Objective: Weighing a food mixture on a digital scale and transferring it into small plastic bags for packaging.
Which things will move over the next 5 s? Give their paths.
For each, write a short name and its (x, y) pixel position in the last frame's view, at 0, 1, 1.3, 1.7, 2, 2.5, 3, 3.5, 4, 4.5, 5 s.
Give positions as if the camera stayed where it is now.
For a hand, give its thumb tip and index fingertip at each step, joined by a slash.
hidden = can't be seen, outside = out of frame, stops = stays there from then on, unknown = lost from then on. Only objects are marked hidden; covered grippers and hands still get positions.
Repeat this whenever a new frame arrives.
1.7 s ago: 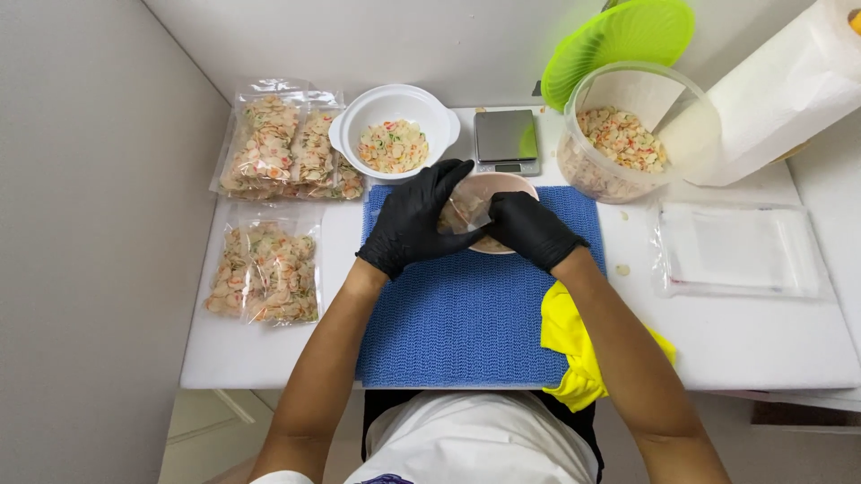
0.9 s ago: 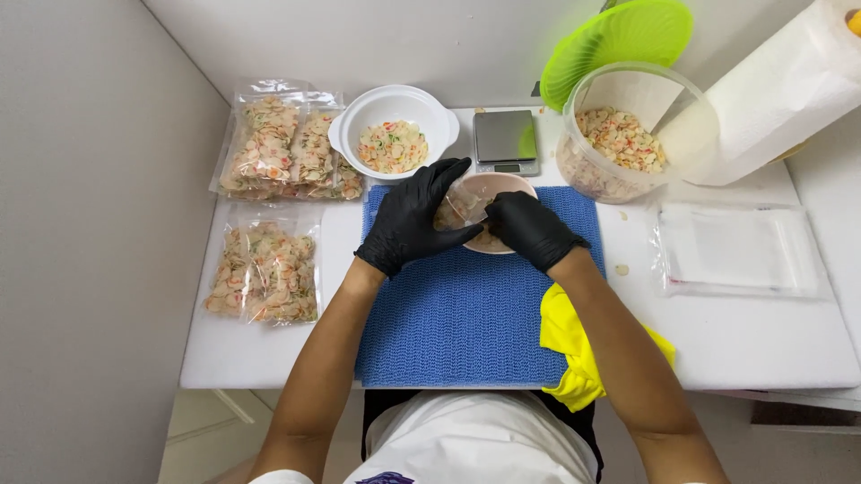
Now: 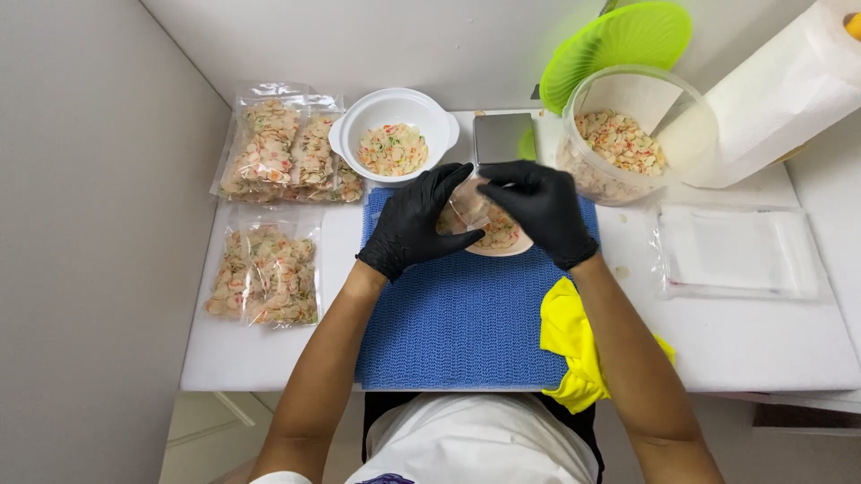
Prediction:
right hand: (484, 187)/(483, 169) (483, 185)/(484, 172) (490, 215)/(484, 201) (477, 232)/(490, 228) (508, 174)/(513, 160) (489, 246)/(485, 226) (500, 197)/(498, 189) (487, 223)/(487, 209) (496, 212)/(491, 210) (497, 235)/(489, 215) (496, 219)/(492, 212)

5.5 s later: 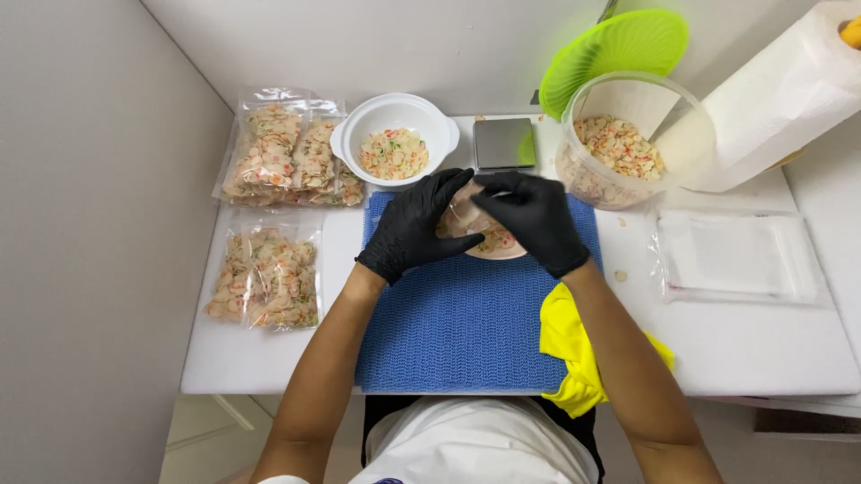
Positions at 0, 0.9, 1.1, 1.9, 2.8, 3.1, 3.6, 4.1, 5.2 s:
right hand: (471, 195)/(474, 178) (490, 228)/(489, 226) (491, 203)/(494, 194) (494, 247)/(490, 237) (473, 245)/(474, 233) (478, 242)/(488, 235) (483, 188)/(486, 175) (500, 246)/(489, 234) (497, 245)/(486, 228)

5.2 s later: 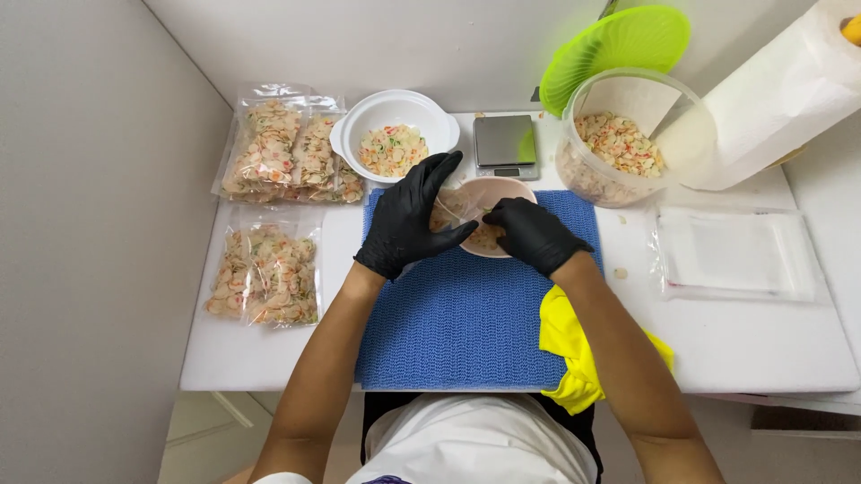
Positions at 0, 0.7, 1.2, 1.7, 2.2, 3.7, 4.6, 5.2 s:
pink bowl: (495, 212) (495, 212) (495, 212) (495, 212) (495, 212) (505, 187) (498, 89) (496, 105)
clear zip bag of food mixture: (453, 210) (466, 212) (463, 211) (453, 210) (462, 211) (428, 203) (479, 200) (474, 200)
left hand: (478, 224)/(459, 155) (487, 231)/(474, 165) (486, 227)/(469, 163) (477, 229)/(460, 158) (482, 230)/(471, 163) (442, 208)/(418, 142) (480, 167)/(493, 132) (479, 169)/(497, 144)
right hand: (498, 242)/(487, 225) (494, 234)/(499, 229) (497, 180)/(503, 168) (493, 228)/(483, 213) (499, 204)/(495, 204) (534, 165)/(537, 151) (561, 43)/(540, 12) (546, 107)/(568, 113)

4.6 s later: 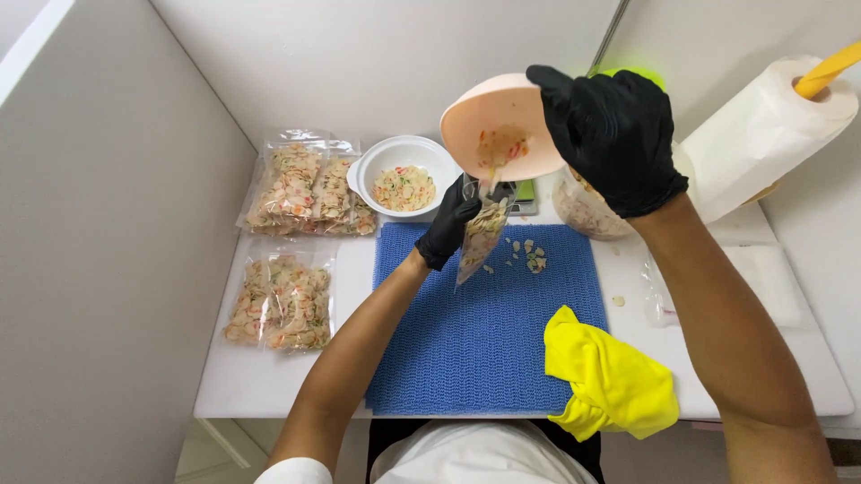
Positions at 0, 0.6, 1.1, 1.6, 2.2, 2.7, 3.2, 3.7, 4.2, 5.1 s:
pink bowl: (503, 129) (499, 143) (504, 153) (549, 86) (504, 161) stops
clear zip bag of food mixture: (483, 227) (478, 227) (485, 231) (457, 223) (425, 245) (422, 243) (428, 246) (436, 247) (443, 229) (473, 247)
left hand: (483, 197)/(494, 168) (482, 199)/(498, 178) (492, 219)/(506, 187) (454, 209)/(469, 167) (422, 221)/(437, 201) (416, 226)/(431, 193) (420, 255)/(426, 200) (433, 260)/(440, 205) (442, 247)/(418, 178) (459, 215)/(447, 211)
right hand: (553, 93)/(535, 69) (542, 145)/(561, 149) (552, 180)/(546, 160) (597, 63)/(604, 50) (530, 140)/(534, 130) (531, 142)/(540, 137) (495, 225)/(483, 204) (494, 220)/(483, 204) (446, 260)/(468, 215) (498, 213)/(497, 218)

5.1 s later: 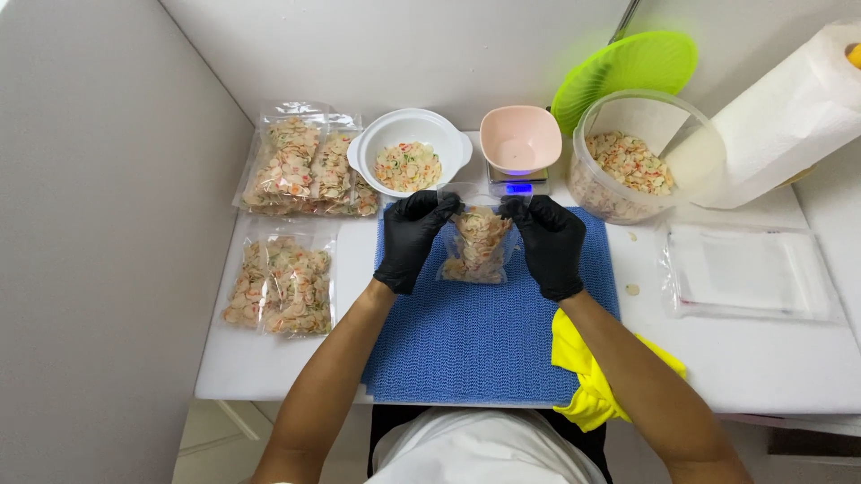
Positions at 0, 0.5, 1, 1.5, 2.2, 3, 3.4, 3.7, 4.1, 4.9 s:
clear zip bag of food mixture: (479, 238) (478, 243) (473, 258) (475, 247) (331, 275) (317, 274) (328, 282) stops
left hand: (465, 202)/(452, 198) (472, 209)/(465, 199) (480, 235)/(474, 226) (425, 301)/(382, 225) (307, 308)/(270, 273) (333, 298)/(318, 267) (527, 320)/(522, 285) (642, 322)/(625, 303) (637, 316)/(621, 303) (633, 319)/(606, 312)
right hand: (507, 201)/(506, 207) (492, 213)/(500, 205) (485, 230)/(486, 225) (512, 210)/(521, 212) (329, 211)/(334, 218) (395, 261)/(394, 235) (644, 140)/(649, 132) (598, 187)/(599, 142) (611, 175)/(605, 154) (627, 163)/(625, 145)

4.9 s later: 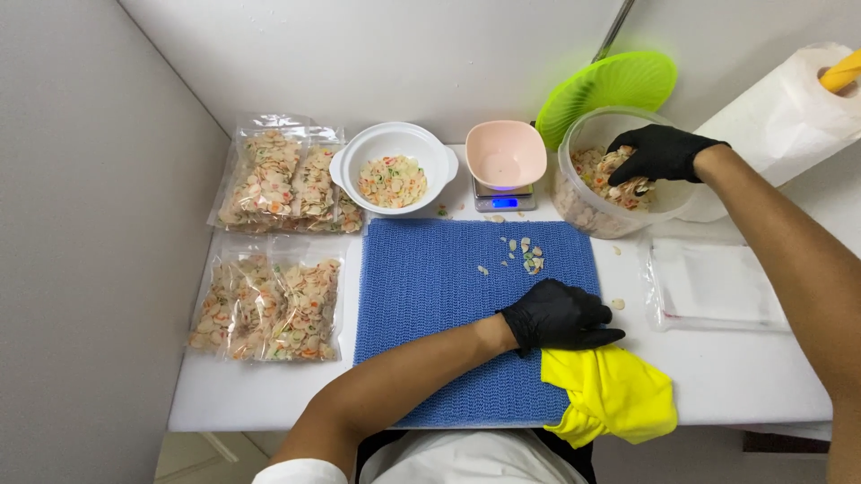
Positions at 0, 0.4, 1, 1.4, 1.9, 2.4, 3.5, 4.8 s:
handful of food flakes: (623, 167) (616, 116) (504, 141) (501, 163) stops
left hand: (617, 340)/(590, 330) (616, 339)/(589, 330) (615, 338)/(609, 318) (613, 338)/(607, 321) (614, 336)/(607, 320) (615, 338)/(609, 321) (615, 338)/(607, 322) (611, 337)/(595, 329)
right hand: (608, 180)/(605, 162) (600, 141)/(603, 134) (495, 160)/(493, 129) (570, 102)/(583, 99) (566, 181)/(566, 161) (585, 191)/(589, 171) (591, 194)/(595, 176) (593, 135)/(586, 125)

